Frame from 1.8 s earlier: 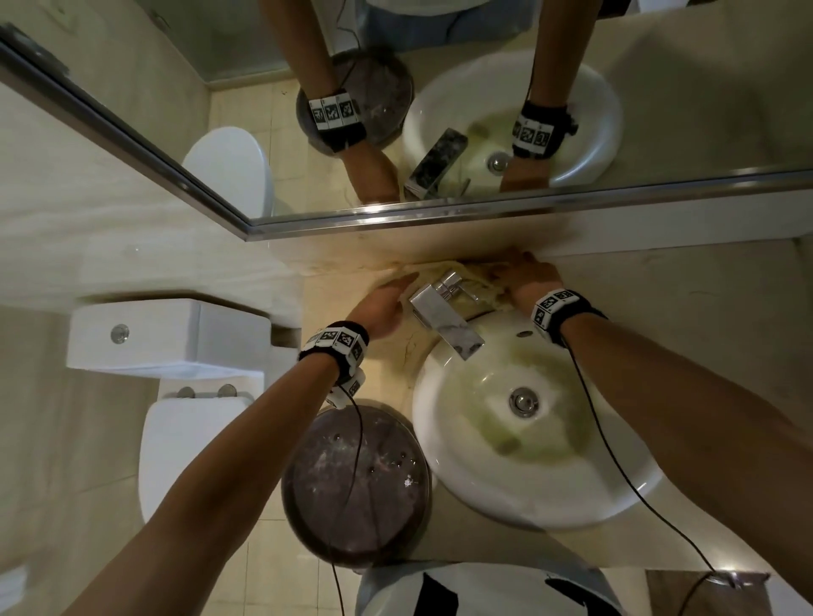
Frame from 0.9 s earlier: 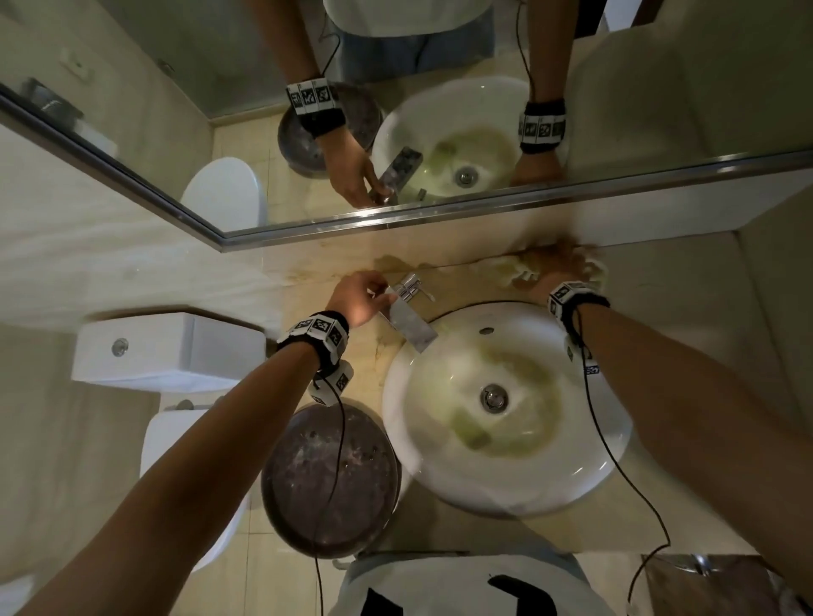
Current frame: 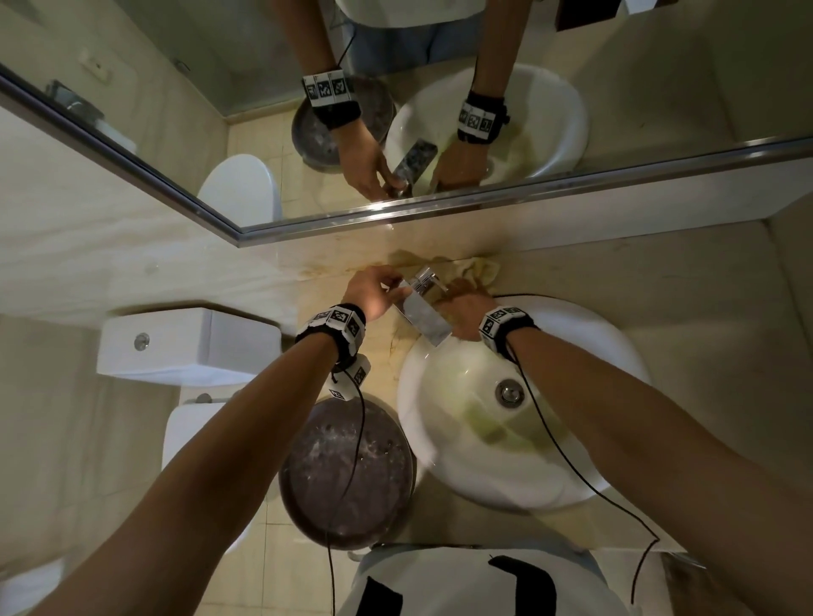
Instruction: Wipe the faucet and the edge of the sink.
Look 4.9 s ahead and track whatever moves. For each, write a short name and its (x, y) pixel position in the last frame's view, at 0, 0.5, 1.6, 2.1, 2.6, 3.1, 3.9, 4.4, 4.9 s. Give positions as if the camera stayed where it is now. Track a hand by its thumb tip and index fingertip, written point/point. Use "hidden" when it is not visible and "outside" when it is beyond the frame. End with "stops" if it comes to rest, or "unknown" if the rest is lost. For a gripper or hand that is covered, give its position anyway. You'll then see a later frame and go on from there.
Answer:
yellow rag: (473, 274) (455, 281) (431, 314) (407, 337) (377, 364) (430, 359) (571, 266) (460, 280) (431, 286)
left hand: (408, 286)/(400, 278) (390, 337)/(396, 332) (406, 345)/(408, 341) (370, 364)/(375, 358) (335, 374)/(344, 368) (398, 351)/(402, 342) (406, 303)/(390, 298) (407, 304)/(390, 303) (382, 280)/(387, 293)
right hand: (449, 327)/(431, 303) (448, 329)/(436, 312) (431, 345)/(434, 302) (418, 344)/(420, 321) (394, 387)/(379, 367) (446, 375)/(455, 355) (551, 285)/(579, 258) (459, 306)/(454, 279) (433, 311)/(429, 270)

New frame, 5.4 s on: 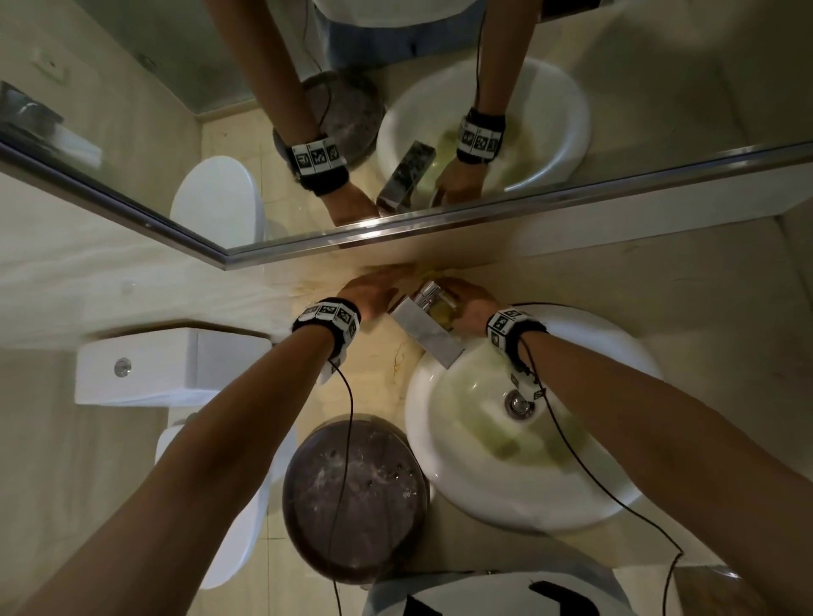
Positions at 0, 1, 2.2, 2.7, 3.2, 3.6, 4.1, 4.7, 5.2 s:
yellow rag: (429, 287) (417, 287) (397, 342) (411, 343) (465, 316) (451, 318) (436, 336) (464, 341) (520, 263)
left hand: (402, 291)/(414, 268) (390, 296)/(401, 265) (394, 376)/(406, 366) (439, 371)/(449, 365) (404, 373)/(414, 338) (415, 368)/(424, 340) (417, 360)/(419, 366) (420, 377)/(422, 359) (385, 327)/(394, 323)
right hand: (438, 319)/(434, 287) (440, 302)/(444, 297) (476, 339)/(468, 310) (457, 335)/(454, 335) (484, 305)/(491, 293) (450, 332)/(459, 304) (446, 355)/(440, 331) (466, 343)/(465, 334) (525, 267)/(518, 255)

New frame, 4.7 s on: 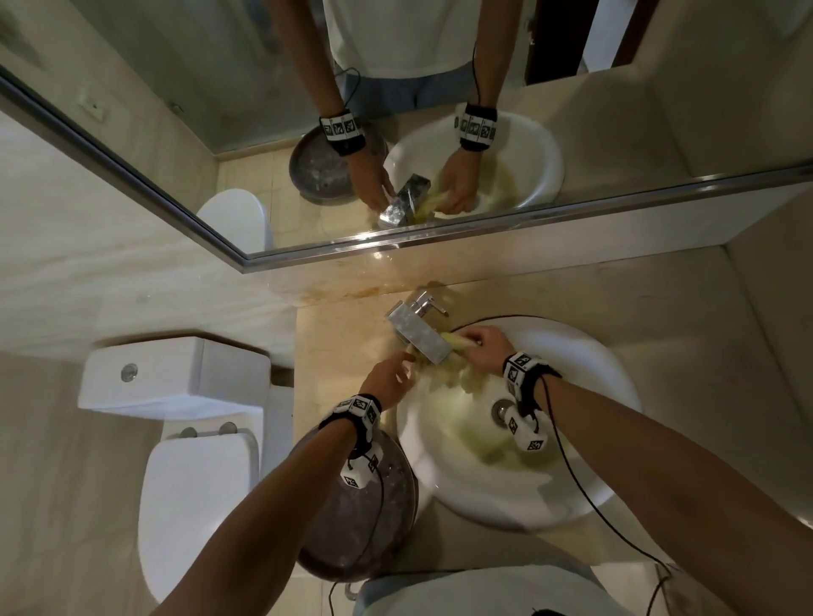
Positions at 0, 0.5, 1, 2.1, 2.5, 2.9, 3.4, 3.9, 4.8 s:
yellow rag: (452, 345) (501, 274) (392, 290) (382, 299) (365, 302) (366, 302) (423, 289) (392, 297) (489, 287)
left hand: (412, 378)/(414, 363) (382, 330)/(389, 328) (391, 303)/(374, 276) (367, 337)/(379, 305) (336, 336)/(347, 308) (334, 318)/(326, 305) (389, 302)/(398, 292) (363, 323)/(382, 299) (357, 326)/(378, 301)
right hand: (455, 347)/(453, 340) (505, 277)/(499, 268) (422, 285)/(391, 273) (467, 319)/(440, 292) (447, 330)/(425, 293) (467, 314)/(442, 288) (479, 314)/(462, 289) (438, 303)/(433, 298) (488, 300)/(494, 275)

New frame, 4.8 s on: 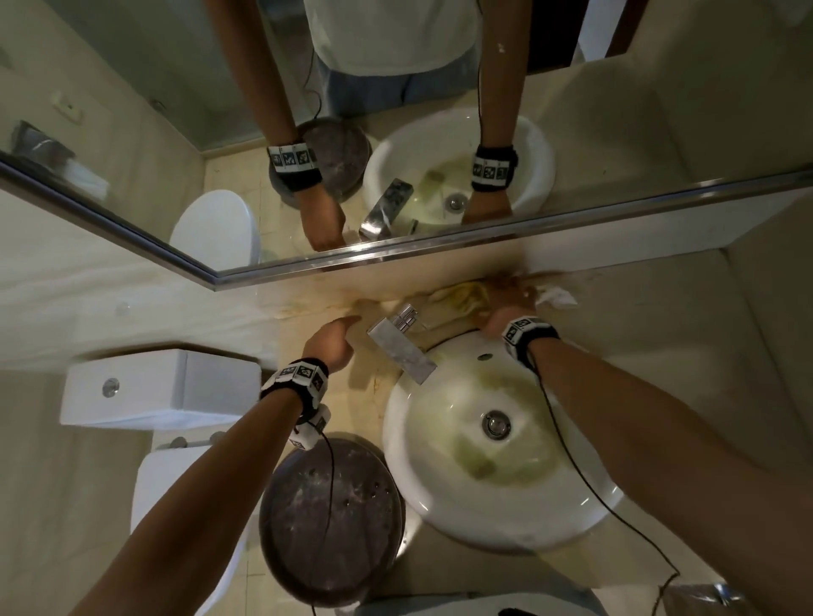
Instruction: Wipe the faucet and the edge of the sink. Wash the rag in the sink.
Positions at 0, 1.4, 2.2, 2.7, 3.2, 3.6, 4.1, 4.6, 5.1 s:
yellow rag: (476, 297) (478, 375) (472, 399) (458, 396) (442, 386) (450, 388) (454, 422) (479, 409) (481, 402)
left hand: (337, 342)/(360, 315) (438, 371)/(433, 352) (446, 351)/(438, 335) (423, 337)/(433, 328) (429, 325)/(425, 333) (423, 341)/(432, 329) (441, 426)/(437, 409) (457, 415)/(446, 405) (461, 446)/(460, 412)
right hand: (475, 312)/(482, 284) (477, 389)/(484, 382) (468, 410)/(478, 404) (455, 405)/(466, 400) (437, 391)/(442, 380) (443, 396)/(452, 390) (446, 411)/(442, 394) (512, 394)/(501, 388) (502, 432)/(491, 398)

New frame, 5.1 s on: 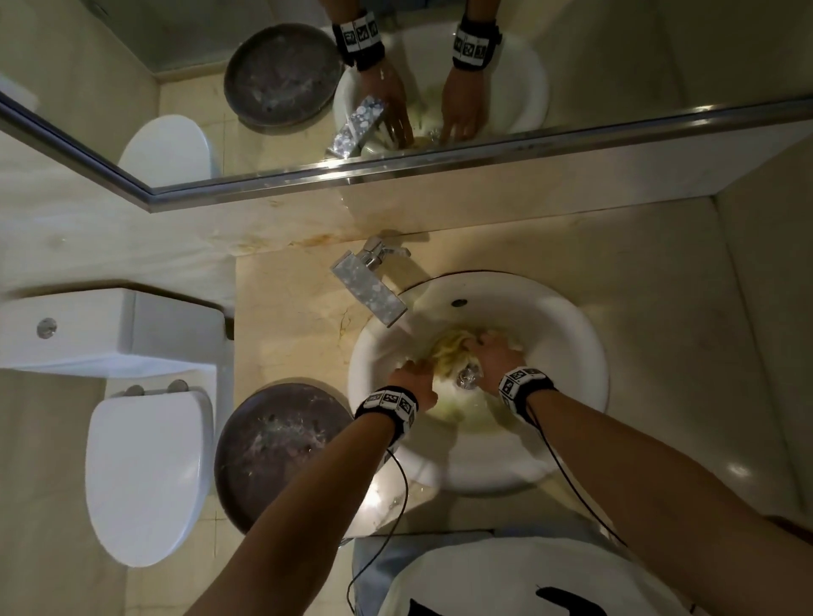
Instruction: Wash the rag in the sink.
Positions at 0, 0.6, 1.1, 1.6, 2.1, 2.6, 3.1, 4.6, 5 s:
yellow rag: (453, 349) (459, 392) (460, 353) (465, 402) (461, 341) (463, 384) (462, 401) (465, 387) (479, 378)
left hand: (430, 393)/(432, 360) (452, 408)/(430, 388) (438, 382)/(452, 347) (461, 392)/(458, 375) (444, 363)/(439, 332) (452, 390)/(439, 359) (456, 386)/(443, 382) (457, 397)/(443, 366) (442, 383)/(440, 379)
right hand: (473, 380)/(464, 346) (468, 399)/(471, 382) (471, 380)/(464, 342) (467, 410)/(465, 394) (476, 343)/(489, 337) (471, 384)/(470, 345) (465, 386)/(463, 370) (461, 386)/(468, 376) (495, 369)/(501, 330)

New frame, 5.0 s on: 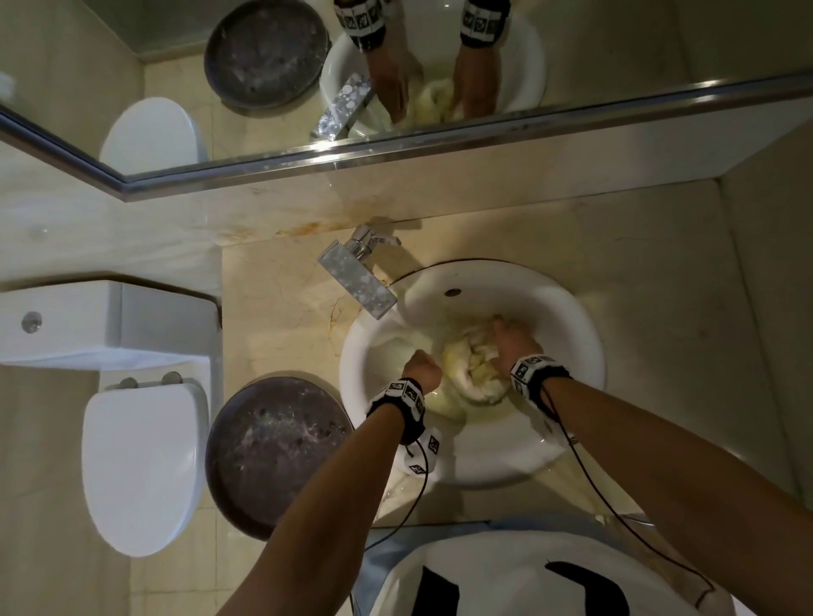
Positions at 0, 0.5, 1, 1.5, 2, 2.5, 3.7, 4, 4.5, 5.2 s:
yellow rag: (474, 368) (468, 387) (469, 372) (463, 385) (462, 376) (454, 369) (458, 370) (459, 371) (464, 382) (464, 383)
left hand: (435, 375)/(434, 370) (465, 388)/(447, 362) (424, 367)/(419, 336) (446, 396)/(453, 377) (445, 383)/(451, 366) (454, 393)/(465, 369) (430, 387)/(444, 365) (435, 402)/(447, 380) (448, 405)/(452, 391) (443, 387)/(444, 348)
right hand: (490, 360)/(496, 320) (477, 394)/(458, 356) (489, 351)/(480, 332) (477, 402)/(462, 352) (467, 374)/(457, 345) (464, 375)/(453, 341) (481, 398)/(456, 371) (490, 399)/(459, 361) (474, 401)/(452, 366) (470, 392)/(459, 341)

